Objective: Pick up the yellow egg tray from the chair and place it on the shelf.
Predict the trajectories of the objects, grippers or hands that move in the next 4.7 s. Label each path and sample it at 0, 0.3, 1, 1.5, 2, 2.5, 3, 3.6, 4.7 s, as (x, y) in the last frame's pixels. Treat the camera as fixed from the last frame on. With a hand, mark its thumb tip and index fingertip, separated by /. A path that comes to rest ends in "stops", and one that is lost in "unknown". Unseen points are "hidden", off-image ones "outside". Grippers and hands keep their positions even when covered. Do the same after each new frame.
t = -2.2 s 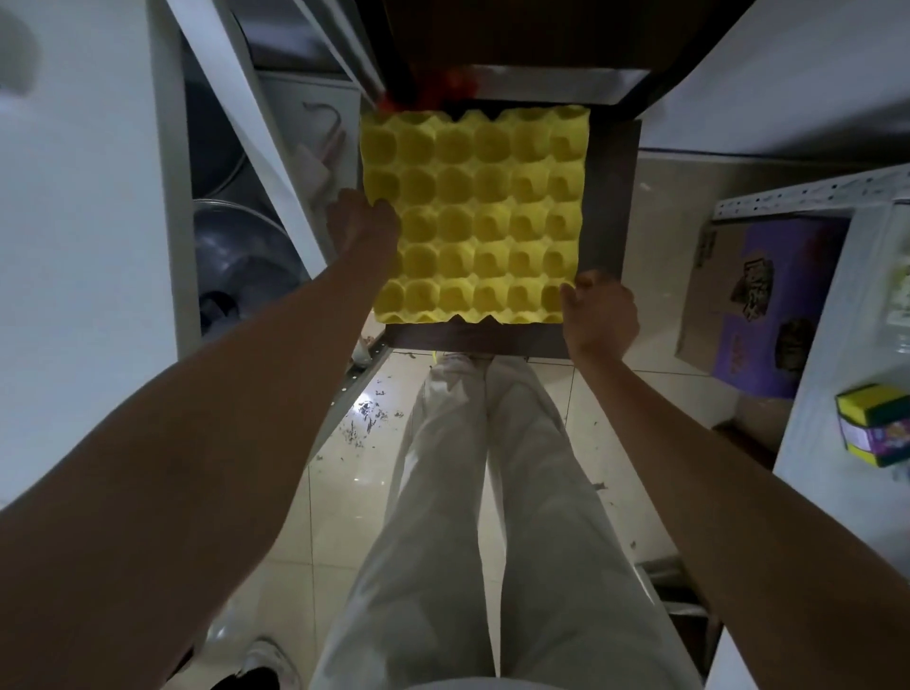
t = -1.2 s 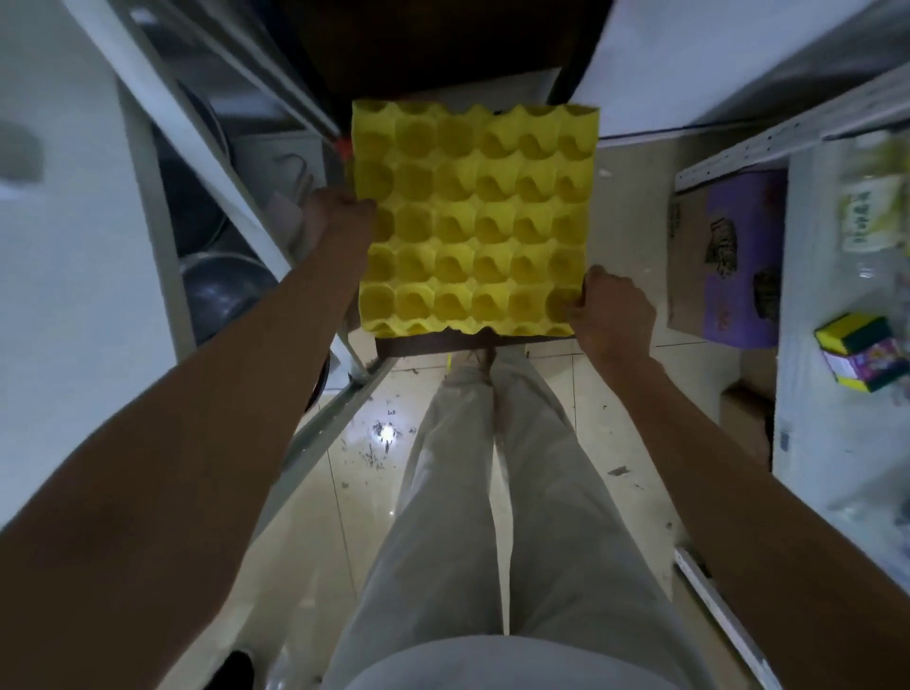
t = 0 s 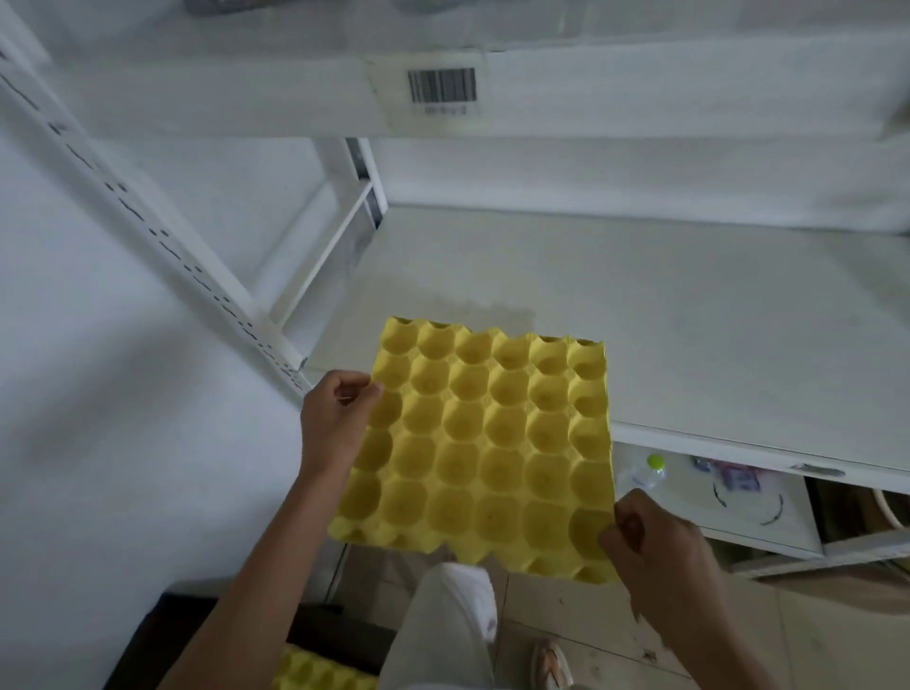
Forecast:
yellow egg tray: (481, 444) (457, 362) (424, 284) (431, 278) (411, 278) stops
yellow egg tray: (321, 673) (321, 673) (321, 673) (321, 673) (321, 673) (321, 673) (321, 673) outside outside
left hand: (378, 384)/(371, 379) (346, 304)/(353, 293) (371, 277)/(358, 265) (381, 269)/(364, 251) (343, 680)/(312, 680) outside outside outside outside
right hand: (605, 535)/(621, 545) (538, 429)/(536, 430) (475, 310)/(474, 314) (479, 299)/(487, 290) (396, 602)/(380, 584) outside outside (356, 685)/(361, 680) (360, 687)/outside

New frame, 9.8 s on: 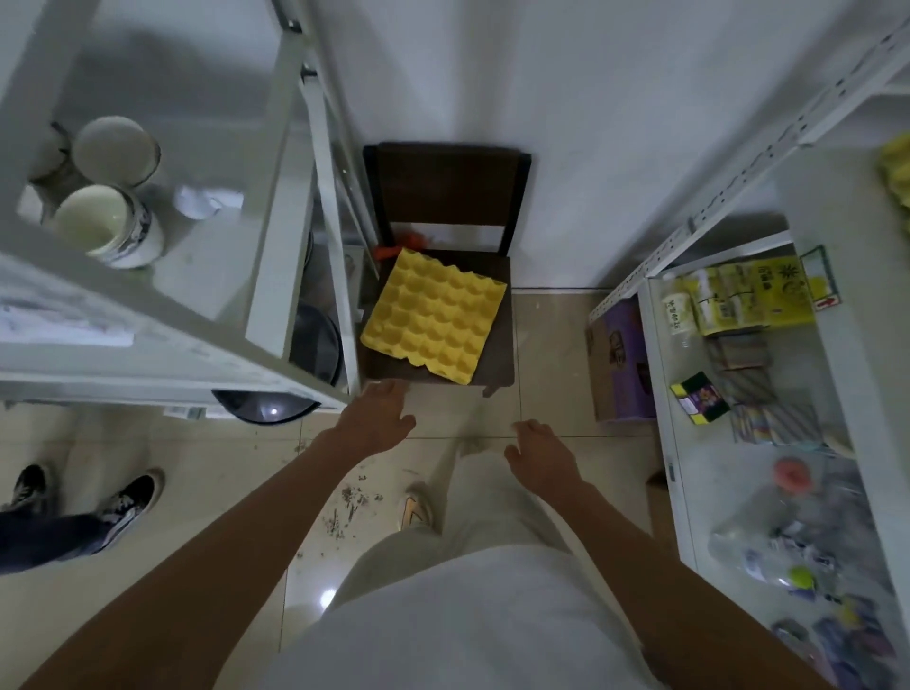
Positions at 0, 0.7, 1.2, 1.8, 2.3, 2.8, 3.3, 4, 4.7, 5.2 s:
yellow egg tray: (434, 314) (442, 305) (437, 296) (453, 284) (593, 423) (723, 542) (904, 481) outside outside outside
left hand: (408, 415)/(401, 389) (387, 310)/(381, 310) (391, 307)/(373, 305) (392, 274)/(387, 278) (535, 354)/(541, 345) (701, 427)/(720, 419) (881, 353)/(890, 356) outside (613, 400)/(604, 327) (408, 363)/(394, 324)
right hand: (513, 444)/(516, 427) (483, 348)/(495, 346) (490, 308)/(491, 310) (510, 319)/(516, 312) (617, 513)/(638, 520) (725, 681)/outside outside outside (712, 419)/(742, 376) (510, 364)/(519, 345)

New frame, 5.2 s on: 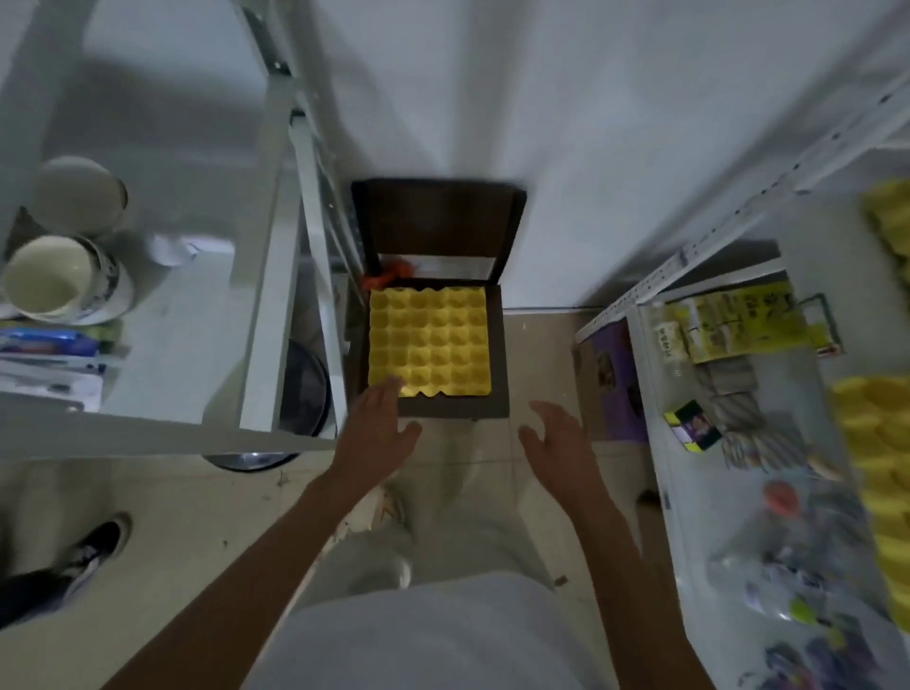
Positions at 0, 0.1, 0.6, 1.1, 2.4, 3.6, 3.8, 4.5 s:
yellow egg tray: (429, 340) (429, 340) (429, 340) (432, 331) (638, 430) outside outside outside
left hand: (412, 424)/(394, 380) (415, 403)/(400, 370) (383, 347)/(366, 350) (382, 331)/(373, 342) (562, 342)/(564, 338) outside outside outside
right hand: (523, 427)/(530, 403) (524, 404)/(529, 391) (505, 350)/(501, 359) (485, 352)/(487, 352) (659, 528)/(663, 535) outside outside outside

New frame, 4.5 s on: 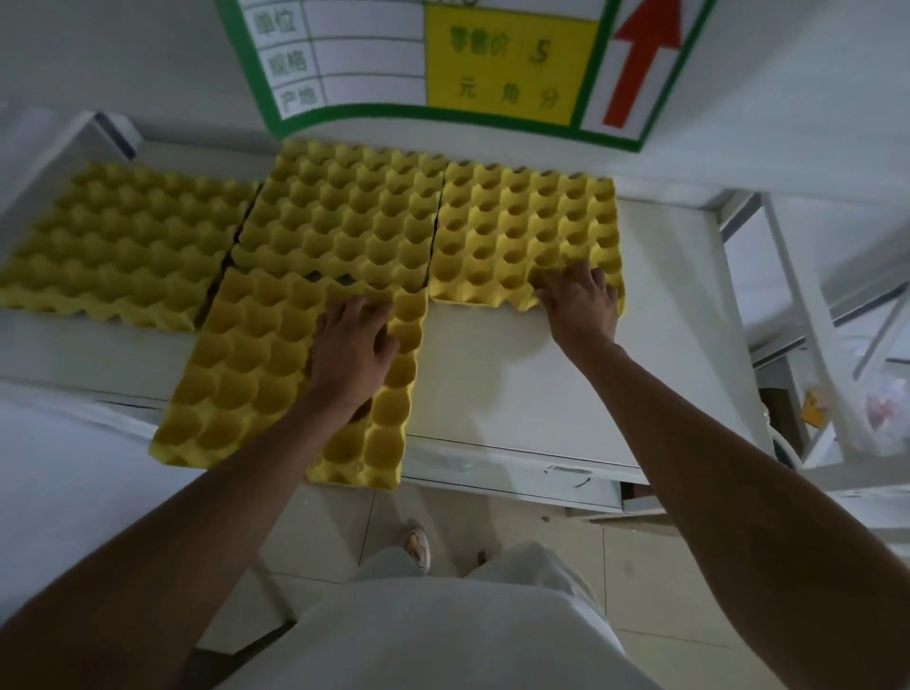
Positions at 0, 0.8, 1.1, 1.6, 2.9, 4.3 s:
yellow egg tray: outside outside outside outside (199, 668) (519, 410)
left hand: (391, 339)/(384, 314) outside outside outside (73, 689)/outside (397, 428)/(384, 397)
right hand: (544, 292)/(549, 283) outside outside outside outside (628, 446)/(635, 418)

